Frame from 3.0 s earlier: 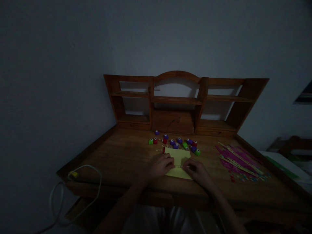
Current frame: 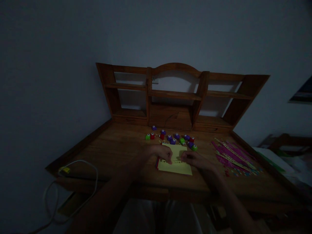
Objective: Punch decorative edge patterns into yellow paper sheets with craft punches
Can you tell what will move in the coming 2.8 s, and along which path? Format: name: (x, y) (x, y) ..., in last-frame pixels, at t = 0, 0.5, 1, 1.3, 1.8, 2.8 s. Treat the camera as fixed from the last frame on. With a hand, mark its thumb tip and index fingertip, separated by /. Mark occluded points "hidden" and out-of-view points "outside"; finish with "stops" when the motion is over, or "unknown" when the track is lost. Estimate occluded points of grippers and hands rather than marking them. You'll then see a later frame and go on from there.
right hand: (182, 160)/(183, 162) (183, 163)/(185, 163) (183, 163)/(185, 163) (183, 163)/(185, 163) (183, 162)/(186, 163) (186, 178)/(178, 166)

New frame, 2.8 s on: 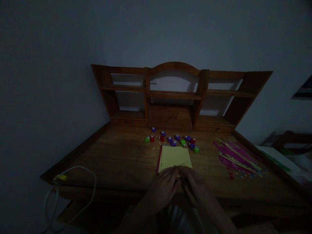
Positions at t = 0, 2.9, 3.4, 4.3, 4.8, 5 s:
right hand: (188, 183)/(179, 170) (201, 185)/(198, 178) (200, 186)/(198, 179) (184, 183)/(173, 171) (188, 180)/(177, 171) (192, 179)/(184, 169)

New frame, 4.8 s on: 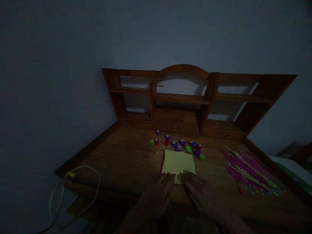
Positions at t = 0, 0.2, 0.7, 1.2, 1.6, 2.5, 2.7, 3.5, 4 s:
punched yellow paper strip: (178, 176) hidden hidden hidden hidden hidden hidden hidden (166, 169)
yellow paper sheet: (178, 166) (178, 166) (178, 166) (178, 166) (178, 166) (170, 162) stops
left hand: (165, 198)/(176, 178) (165, 197)/(177, 179) (168, 197)/(182, 181) (171, 195)/(184, 180) (155, 190)/(171, 179) (159, 192)/(168, 178) (155, 188)/(164, 175) (154, 183)/(161, 172) (155, 168)/(155, 167)
right hand: (191, 191)/(180, 180) (195, 190)/(187, 178) (198, 192)/(192, 178) (200, 194)/(191, 179) (200, 193)/(192, 179) (184, 191)/(175, 178) (175, 193)/(166, 179) (180, 193)/(171, 180) (200, 184)/(198, 177)

